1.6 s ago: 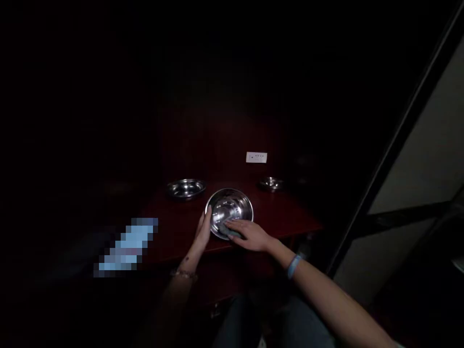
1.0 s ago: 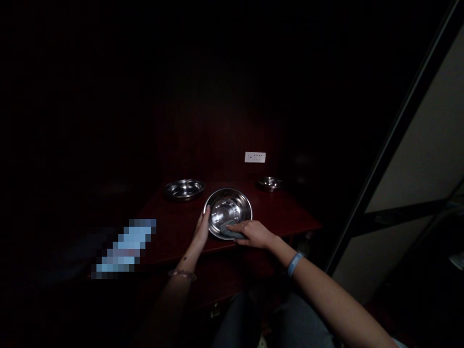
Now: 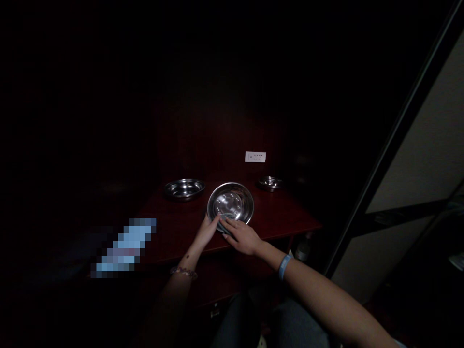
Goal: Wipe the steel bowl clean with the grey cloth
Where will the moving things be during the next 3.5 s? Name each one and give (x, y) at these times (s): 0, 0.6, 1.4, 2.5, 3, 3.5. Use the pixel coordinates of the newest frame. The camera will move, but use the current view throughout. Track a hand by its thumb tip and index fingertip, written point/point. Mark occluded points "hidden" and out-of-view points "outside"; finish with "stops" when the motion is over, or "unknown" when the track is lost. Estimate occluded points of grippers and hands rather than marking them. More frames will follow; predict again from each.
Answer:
grey cloth: (225, 225) (227, 223) (238, 215) (249, 206) (240, 216) (238, 218)
right hand: (224, 238)/(219, 220) (232, 235)/(224, 223) (238, 232)/(234, 217) (250, 210)/(247, 203) (242, 229)/(230, 220) (239, 231)/(236, 216)

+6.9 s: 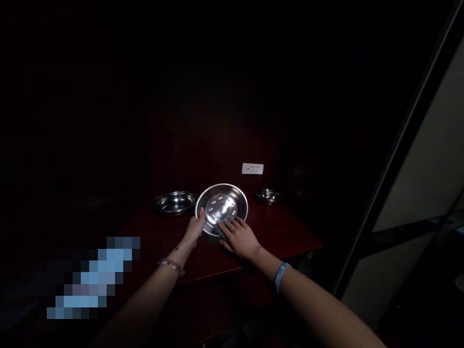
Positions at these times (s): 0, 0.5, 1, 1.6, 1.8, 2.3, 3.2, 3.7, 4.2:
steel bowl: (222, 209) (228, 210) (234, 212) (233, 217) stops
grey cloth: (221, 228) (229, 226) (228, 230) (229, 238) (230, 238) (231, 238) (233, 232) (229, 240) (237, 224)
left hand: (208, 209)/(212, 216) (212, 209)/(216, 212) (229, 219)/(222, 212) (221, 226)/(216, 212) (220, 225)/(216, 211) (218, 222)/(217, 210) (213, 218)/(217, 213) stops
right hand: (221, 243)/(218, 225) (232, 233)/(223, 224) (235, 235)/(226, 224) (234, 247)/(225, 230) (233, 247)/(224, 231) (228, 248)/(223, 231) (235, 240)/(232, 230) (234, 239)/(227, 241) (241, 233)/(236, 220)

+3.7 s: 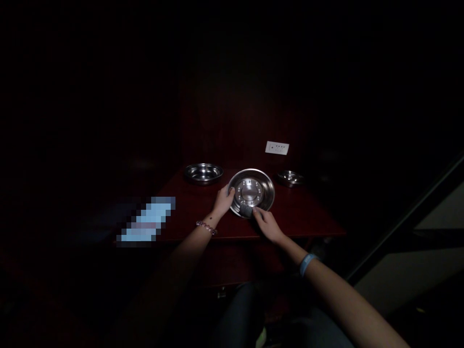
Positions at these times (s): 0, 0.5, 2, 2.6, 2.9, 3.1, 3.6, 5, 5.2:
grey cloth: (248, 210) (257, 197) (255, 205) (252, 208) (251, 209) (249, 211) (246, 212) (251, 207) (254, 205)
left hand: (235, 189)/(238, 187) (235, 189)/(238, 188) (235, 190)/(238, 186) (235, 190)/(237, 184) (234, 190)/(237, 184) (234, 190)/(237, 183) (234, 190)/(235, 181) (241, 196)/(242, 189) (240, 195)/(241, 188)
right hand: (253, 210)/(246, 211) (261, 206)/(256, 193) (264, 202)/(264, 191) (255, 214)/(250, 203) (253, 217)/(247, 208) (248, 218)/(244, 208) (242, 223)/(238, 207) (246, 215)/(244, 204) (250, 212)/(247, 206)

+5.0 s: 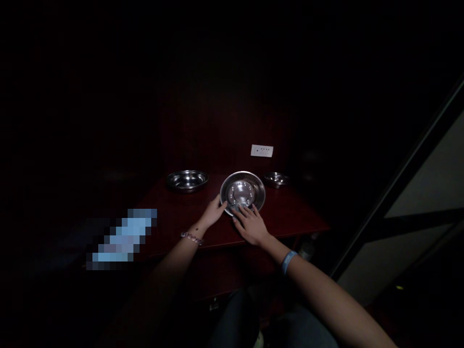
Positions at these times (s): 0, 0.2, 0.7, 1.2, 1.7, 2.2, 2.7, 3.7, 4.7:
left hand: (228, 202)/(229, 194) (227, 201)/(228, 194) (223, 192)/(225, 189) (236, 208)/(227, 189) (229, 202)/(223, 190) (219, 193)/(221, 185) (225, 198)/(222, 187) stops

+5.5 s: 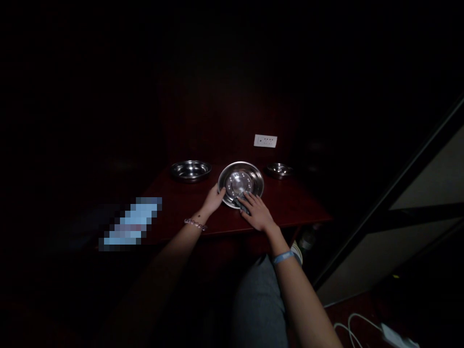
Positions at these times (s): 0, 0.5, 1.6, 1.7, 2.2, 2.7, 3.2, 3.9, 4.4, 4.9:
grey cloth: (243, 203) (244, 203) (242, 203) (242, 204) (236, 203) (231, 206) (232, 206) (232, 206) (241, 203) (242, 203)

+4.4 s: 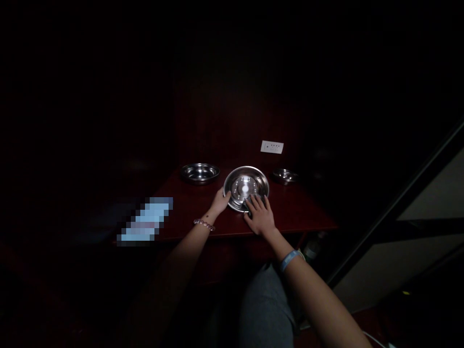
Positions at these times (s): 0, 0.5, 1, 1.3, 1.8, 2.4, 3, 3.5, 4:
grey cloth: (249, 206) (250, 206) (243, 210) (242, 210) (242, 211) (242, 212) (243, 211) (236, 204) (240, 208)
right hand: (244, 213)/(246, 200) (246, 213)/(249, 200) (238, 217)/(241, 204) (240, 218)/(240, 205) (239, 218)/(240, 204) (239, 219)/(240, 204) (240, 219)/(240, 204) (226, 212)/(232, 204) (238, 219)/(236, 202)

